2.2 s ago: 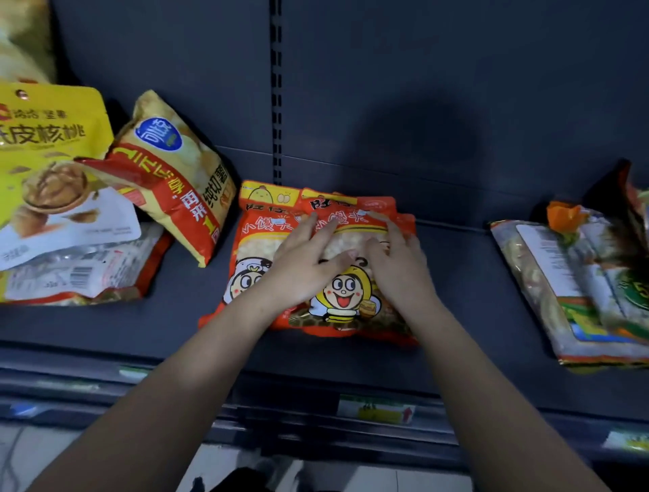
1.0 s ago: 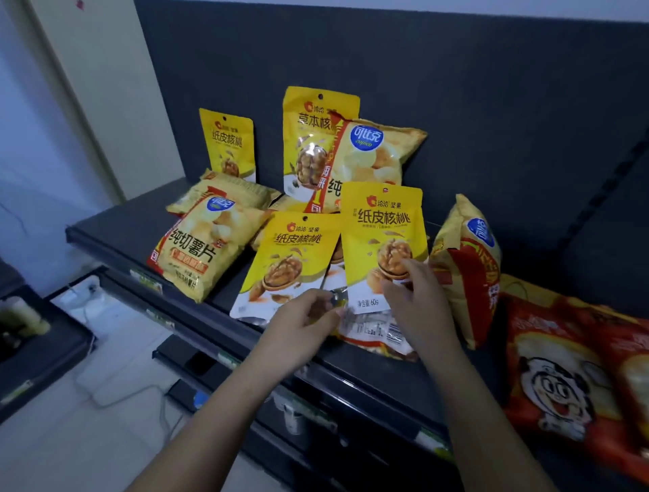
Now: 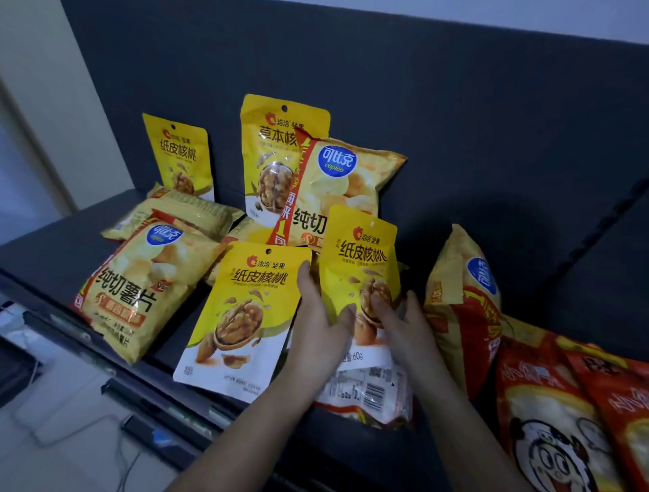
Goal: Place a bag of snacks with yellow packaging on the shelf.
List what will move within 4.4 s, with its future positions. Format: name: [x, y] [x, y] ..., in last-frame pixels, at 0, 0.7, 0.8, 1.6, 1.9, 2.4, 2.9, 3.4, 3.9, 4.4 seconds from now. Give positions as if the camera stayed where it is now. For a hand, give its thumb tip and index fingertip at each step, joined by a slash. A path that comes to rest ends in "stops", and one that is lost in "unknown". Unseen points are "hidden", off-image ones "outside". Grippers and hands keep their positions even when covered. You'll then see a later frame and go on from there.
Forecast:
yellow paper-shell walnut pouch: [360, 286] [285, 273] [275, 284] [265, 288] [218, 233] [53, 194] [84, 199] [117, 217] [119, 215] [117, 207]
yellow paper-shell walnut pouch: [243, 320] [243, 320] [243, 320] [238, 384] [188, 335] [148, 296] [123, 271] [107, 255] [110, 254] [102, 240]
left hand: [354, 303]/[314, 253] [262, 287]/[246, 245] [252, 288]/[239, 252] [230, 295]/[213, 253] [168, 241]/[157, 193] outside [40, 201]/[26, 161] [86, 200]/[88, 202] [77, 175]/[102, 183] [92, 186]/[104, 181]
right hand: [369, 294]/[393, 283] [283, 277]/[301, 264] [261, 282]/[288, 274] [242, 303]/[296, 265] [180, 249]/[247, 209] [7, 199]/[71, 162] [52, 204]/[101, 175] [81, 199]/[122, 214] [92, 196]/[124, 212] [90, 184]/[110, 175]

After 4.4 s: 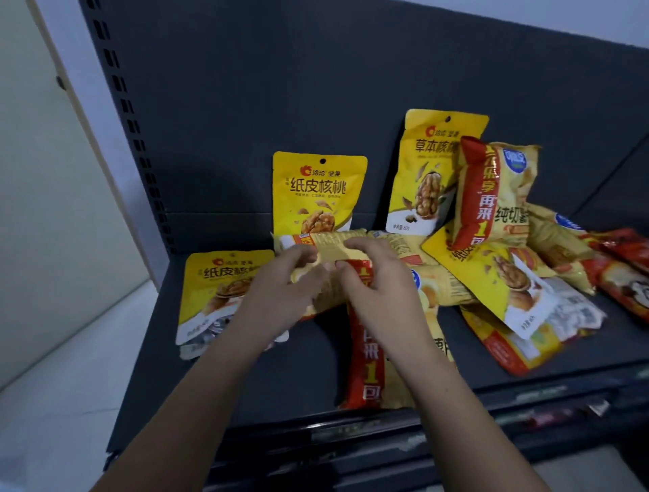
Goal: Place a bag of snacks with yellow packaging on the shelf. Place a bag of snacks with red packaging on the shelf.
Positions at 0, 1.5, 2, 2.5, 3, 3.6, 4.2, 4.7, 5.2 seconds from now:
yellow Copico potato chip bag: [390, 335] outside [637, 281] outside outside stops
red snack bag with bee cartoon: [537, 330] [537, 330] [537, 330] [537, 330] [576, 314] [604, 314] outside outside outside
left hand: [329, 261]/[329, 250] outside/[622, 227] outside/[612, 246] [643, 296]/[609, 278] [531, 334]/[525, 313] [580, 321]/[561, 310] [644, 297]/[571, 277] [605, 291]/[595, 279] outside/[610, 256]
right hand: [338, 259]/[340, 239] outside outside/[633, 246] outside [564, 342]/[527, 296] [565, 324]/[537, 326] outside/[626, 257] [642, 232]/[644, 226] outside

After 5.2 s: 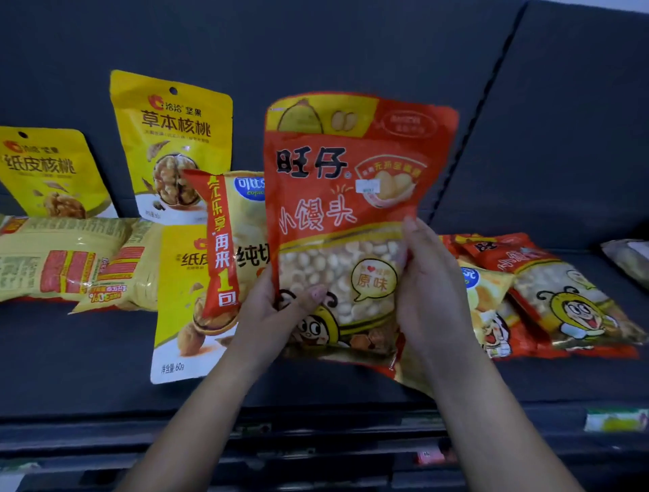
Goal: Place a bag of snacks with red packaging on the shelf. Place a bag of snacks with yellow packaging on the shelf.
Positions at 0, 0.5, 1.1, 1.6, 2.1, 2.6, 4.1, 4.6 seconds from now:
yellow Copico potato chip bag: [479, 304] [479, 304] [479, 304] [479, 304] [479, 304] [479, 304] [479, 304] [450, 320]
yellow Copico potato chip bag: [235, 241] [235, 241] [235, 241] [235, 241] [235, 241] [289, 311] [459, 208] [449, 223]
red snack bag with bee cartoon: [347, 228] [379, 233] [516, 208] [529, 286] [534, 272] stops
left hand: [328, 294]/[313, 260] [381, 275]/[375, 247] [549, 242]/[509, 190] [592, 291]/[538, 247] [563, 269]/[552, 224] [298, 303]/[209, 262] [446, 205]/[436, 178] [428, 276]/[413, 275]
right hand: [397, 219]/[379, 210] [409, 278]/[434, 229] [579, 232]/[592, 216] [573, 255]/[568, 253] [551, 239]/[543, 233] [304, 289]/[330, 248] [456, 215]/[482, 181] unknown

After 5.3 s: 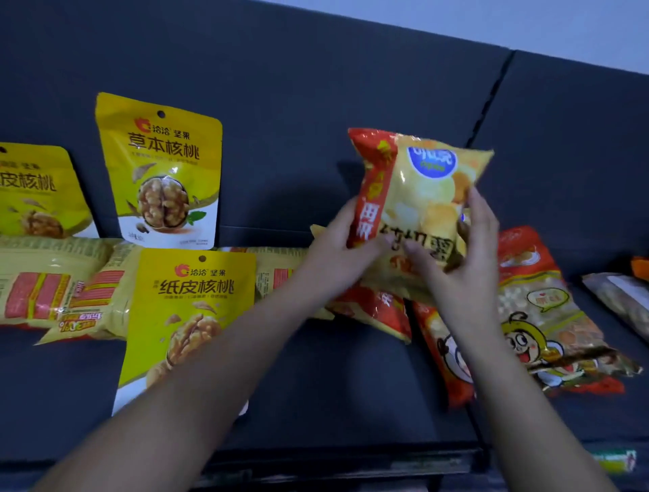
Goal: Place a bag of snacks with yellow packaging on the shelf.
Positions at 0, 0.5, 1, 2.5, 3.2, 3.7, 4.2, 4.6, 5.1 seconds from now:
yellow paper-shell walnut pouch: [188, 325] [188, 325] [192, 336] outside outside stops
yellow Copico potato chip bag: [416, 213] [378, 202] stops
yellow Copico potato chip bag: [101, 294] [101, 294] [101, 294] [101, 294] [101, 294] [123, 284] [77, 295] [221, 336] [350, 374]
left hand: [393, 232]/[384, 191] [362, 232]/[339, 202] [178, 305]/[143, 272] outside [49, 336]/[37, 266] [114, 326]/[114, 253] [4, 363]/[61, 261] [188, 356]/[186, 296] [339, 372]/[321, 316]
right hand: [410, 237]/[466, 187] [367, 230]/[417, 194] [286, 297]/[297, 266] outside [71, 308]/[84, 278] [114, 352]/[131, 266] [117, 336]/[129, 263] [238, 361]/[278, 336] [391, 351]/[420, 330]

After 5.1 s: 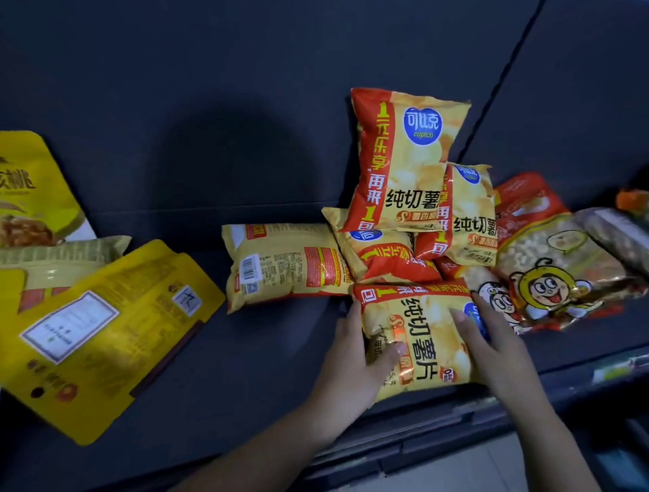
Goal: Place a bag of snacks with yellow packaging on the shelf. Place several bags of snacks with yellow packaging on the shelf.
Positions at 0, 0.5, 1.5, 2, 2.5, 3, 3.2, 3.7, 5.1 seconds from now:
yellow Copico potato chip bag: [418, 340] [459, 325] [465, 326] stops
yellow Copico potato chip bag: [56, 266] [56, 266] [52, 277] [16, 197] [278, 308] [303, 321] [295, 319] [277, 334] [277, 334]
left hand: [405, 339]/[370, 288] [345, 325]/[333, 288] outside outside [260, 322]/[223, 248] [300, 341]/[264, 269] [273, 334]/[222, 268] outside outside
right hand: [456, 313]/[464, 286] [403, 265]/[402, 254] [38, 247]/[96, 221] [15, 190]/[107, 135] [310, 273]/[359, 239] [334, 294]/[366, 256] [319, 279]/[346, 244] outside outside

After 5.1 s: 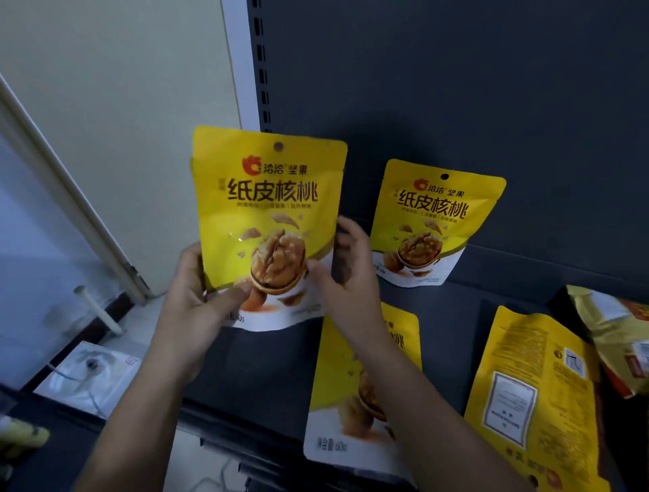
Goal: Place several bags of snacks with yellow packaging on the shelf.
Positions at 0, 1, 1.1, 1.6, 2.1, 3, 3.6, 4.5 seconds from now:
yellow paper-shell walnut pouch: [267, 229] [410, 259] stops
yellow paper-shell walnut pouch: [355, 391] [355, 391] [355, 391] [362, 397] [359, 410] [406, 288] [421, 297] [421, 297]
yellow herbal walnut pouch: [537, 401] [537, 401] [537, 401] [537, 401] [537, 401] [537, 401] [534, 404] [585, 454]
left hand: [261, 283]/[234, 246] [354, 307]/[326, 282] [350, 318]/[325, 298] [331, 353]/[328, 335] [318, 352]/[317, 319] [389, 340]/[353, 306] [447, 377]/[460, 351] [496, 381]/[525, 358]
right hand: [308, 258]/[331, 218] [424, 305]/[448, 271] [422, 321]/[444, 289] [419, 354]/[425, 336] [415, 372]/[421, 343] [398, 340]/[438, 305] [560, 447]/[557, 388] [615, 486]/[606, 419]

